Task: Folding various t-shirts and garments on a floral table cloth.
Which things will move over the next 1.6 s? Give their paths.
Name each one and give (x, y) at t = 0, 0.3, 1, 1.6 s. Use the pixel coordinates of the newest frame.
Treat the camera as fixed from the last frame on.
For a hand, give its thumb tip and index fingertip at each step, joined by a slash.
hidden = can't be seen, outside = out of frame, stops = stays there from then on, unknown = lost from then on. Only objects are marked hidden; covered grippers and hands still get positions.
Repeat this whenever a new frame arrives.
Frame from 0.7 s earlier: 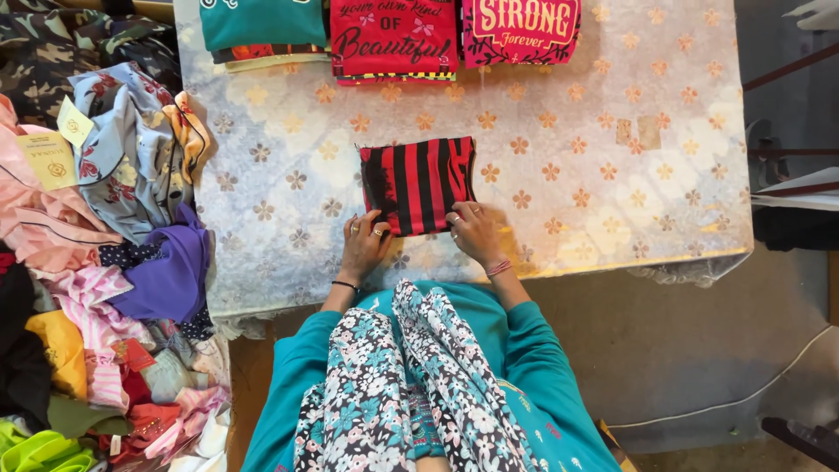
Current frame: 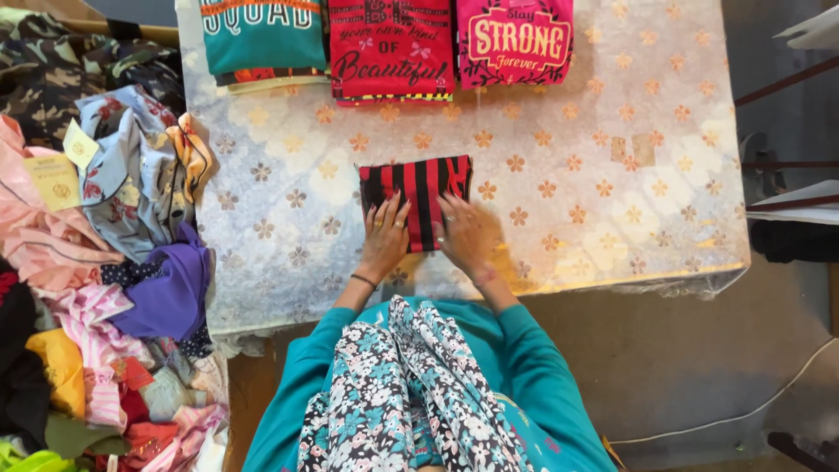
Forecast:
left hand: (411, 231)/(409, 206) (403, 208)/(390, 174) (450, 244)/(431, 197) (458, 248)/(459, 220)
right hand: (437, 225)/(440, 199) (406, 207)/(416, 172) (453, 192)/(473, 165) (443, 171)/(454, 148)

